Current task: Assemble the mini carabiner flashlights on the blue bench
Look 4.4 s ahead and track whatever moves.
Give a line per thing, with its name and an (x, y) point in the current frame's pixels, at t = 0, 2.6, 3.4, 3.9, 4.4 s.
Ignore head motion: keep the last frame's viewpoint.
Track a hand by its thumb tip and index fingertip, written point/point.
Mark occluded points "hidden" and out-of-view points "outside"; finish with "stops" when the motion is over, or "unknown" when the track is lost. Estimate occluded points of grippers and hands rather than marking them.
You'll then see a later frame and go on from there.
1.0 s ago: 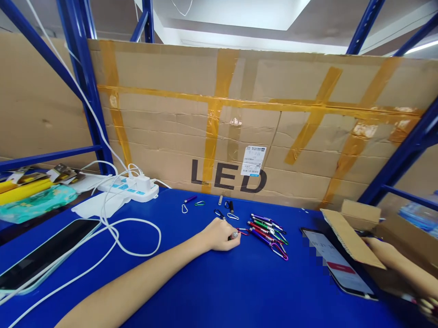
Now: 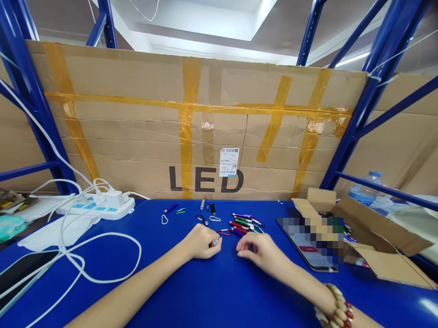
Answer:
right hand: (240, 250)/(240, 251) (326, 211)/(331, 219) (231, 239)/(229, 239) (267, 202)/(263, 200) unknown

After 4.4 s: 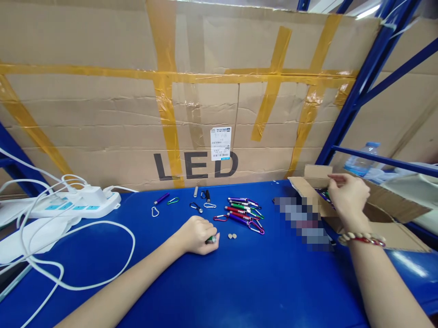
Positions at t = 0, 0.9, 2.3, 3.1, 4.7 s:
green mini flashlight body: (211, 240) (212, 235) (210, 237) (211, 235) (197, 207)
silver button battery: (230, 236) hidden hidden (212, 233) hidden
left hand: (217, 233)/(207, 241) (220, 235)/(211, 237) (218, 234)/(209, 239) (215, 237)/(207, 239) (205, 201)/(207, 210)

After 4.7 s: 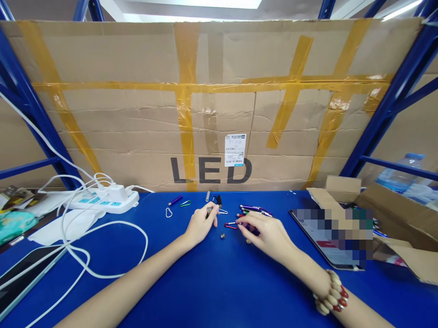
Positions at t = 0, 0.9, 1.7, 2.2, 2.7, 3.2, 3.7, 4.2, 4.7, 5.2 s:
green mini flashlight body: (209, 211) (217, 230) (236, 231) (239, 237) (239, 239) (235, 228) (238, 238) (239, 241) (238, 233) (238, 233)
small flashlight end cap: (222, 236) (239, 221) (241, 222) (243, 236) (242, 237) (240, 226) (241, 237) (241, 240) (241, 231) (239, 231)
left hand: (217, 206)/(219, 215) (226, 224)/(217, 236) (237, 234)/(242, 235) (238, 239)/(244, 239) (237, 242)/(241, 243) (235, 232)/(244, 225) (236, 241)/(242, 243) (234, 243)/(242, 244) (236, 236)/(245, 234) (236, 236)/(242, 232)
right hand: (241, 224)/(236, 224) (240, 222)/(239, 216) (243, 222)/(243, 220) (243, 235)/(246, 237) (239, 240)/(246, 246) (239, 227)/(243, 226) (237, 238)/(244, 241) (238, 239)/(246, 245) (238, 232)/(244, 230) (242, 232)/(243, 231)

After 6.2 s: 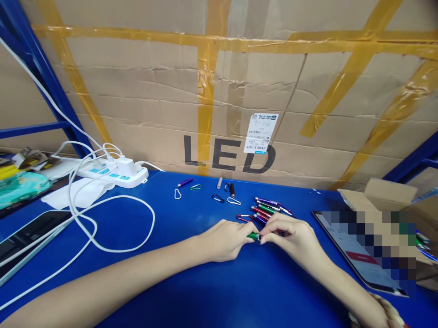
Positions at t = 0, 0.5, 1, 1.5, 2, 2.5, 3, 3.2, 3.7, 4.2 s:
green mini flashlight body: (253, 236) (251, 240) (251, 244) (252, 239) (255, 239) (251, 230) (253, 227) (254, 229) (253, 232) (248, 233)
small flashlight end cap: (259, 237) (259, 242) (258, 245) (258, 238) (260, 239) (258, 230) (259, 226) (262, 230) (259, 235) (255, 233)
left hand: (250, 241)/(255, 238) (250, 247)/(254, 240) (249, 249)/(252, 243) (248, 242)/(250, 241) (250, 243)/(256, 239) (252, 233)/(259, 229) (258, 231)/(256, 228) (259, 232)/(258, 230) (262, 237)/(259, 235) (252, 235)/(254, 239)
right hand: (260, 235)/(262, 238) (259, 242)/(262, 244) (256, 242)/(261, 247) (256, 235)/(262, 243) (257, 238)/(267, 248) (258, 227)/(261, 239) (262, 223)/(259, 229) (262, 227)/(261, 231) (257, 232)/(261, 236) (253, 230)/(258, 236)

